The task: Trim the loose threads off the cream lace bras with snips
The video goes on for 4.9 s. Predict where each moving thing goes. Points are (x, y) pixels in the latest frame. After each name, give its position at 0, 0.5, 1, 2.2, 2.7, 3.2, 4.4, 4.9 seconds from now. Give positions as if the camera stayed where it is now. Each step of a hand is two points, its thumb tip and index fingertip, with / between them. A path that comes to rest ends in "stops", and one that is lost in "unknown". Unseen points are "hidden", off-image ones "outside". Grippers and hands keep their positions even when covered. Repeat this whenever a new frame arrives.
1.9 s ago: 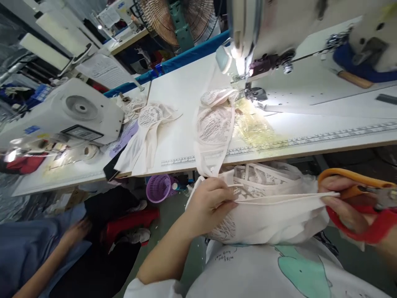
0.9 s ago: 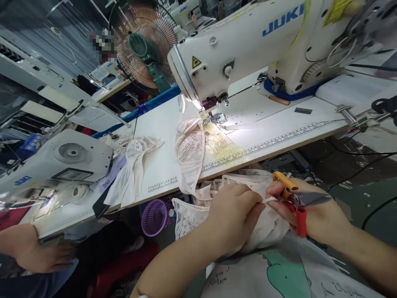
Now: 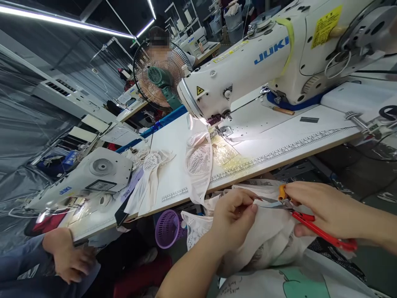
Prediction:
red and orange scissors: (292, 208) (291, 208) (306, 199) (314, 236) (252, 203) (233, 193) hidden hidden
cream lace bra: (264, 236) (261, 235) (268, 229) (177, 265) (255, 245) (266, 239) stops
cream lace bra: (199, 161) (199, 161) (199, 161) (199, 161) (199, 161) (186, 177) (213, 216) (220, 222)
right hand: (289, 224)/(303, 211) (282, 221)/(305, 214) (287, 215)/(284, 198) (233, 246)/(236, 242) unknown

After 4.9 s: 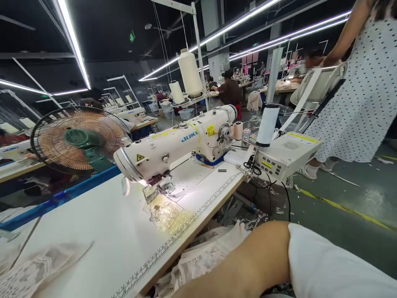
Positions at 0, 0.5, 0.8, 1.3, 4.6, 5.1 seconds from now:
red and orange scissors: hidden (200, 256) (190, 251) (174, 253) hidden (192, 261)

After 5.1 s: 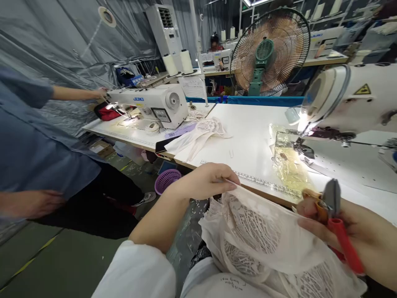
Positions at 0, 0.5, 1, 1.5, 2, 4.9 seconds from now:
red and orange scissors: (332, 217) (336, 225) (328, 177) (322, 178) (311, 201) (363, 161)
cream lace bra: (270, 228) (266, 232) (275, 216) (268, 199) (260, 195) (261, 186)
left hand: (237, 188)/(240, 190) (273, 188)/(274, 164) (289, 180)/(288, 156) (283, 168)/(277, 174) (276, 164)/(270, 169) (264, 146)/(258, 151)
right hand: (298, 221)/(300, 223) (304, 231)/(308, 232) (292, 170)/(296, 173) (286, 167)/(291, 169) (295, 181)/(306, 197) (294, 178)/(289, 174)

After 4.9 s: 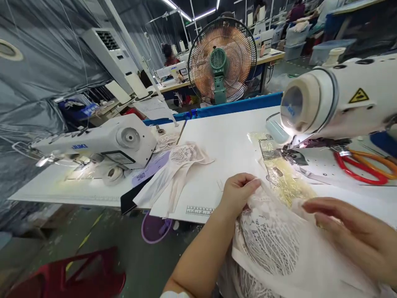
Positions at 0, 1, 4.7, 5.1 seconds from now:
cream lace bra: (282, 244) (305, 237) (318, 204) (328, 199)
left hand: (264, 182)/(258, 186) (259, 174)/(248, 176) (288, 182)/(296, 170) (395, 208)/(385, 209)
right hand: (316, 217)/(305, 208) outside (391, 212)/outside outside

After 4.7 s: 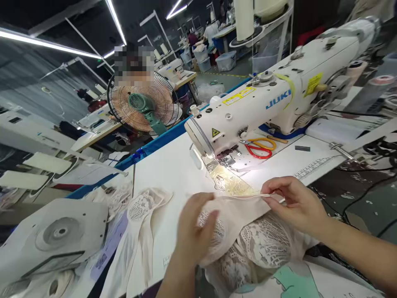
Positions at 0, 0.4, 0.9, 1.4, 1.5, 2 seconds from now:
red and orange scissors: (257, 147) (257, 147) (262, 148) (265, 149) (293, 169) (291, 198)
cream lace bra: (231, 217) (235, 209) (238, 209) (232, 216) stops
left hand: (211, 211)/(212, 198) (264, 193)/(262, 195) (254, 190)/(253, 191) (252, 195)/(249, 198) (250, 197)/(250, 201) (254, 199)/(256, 205)

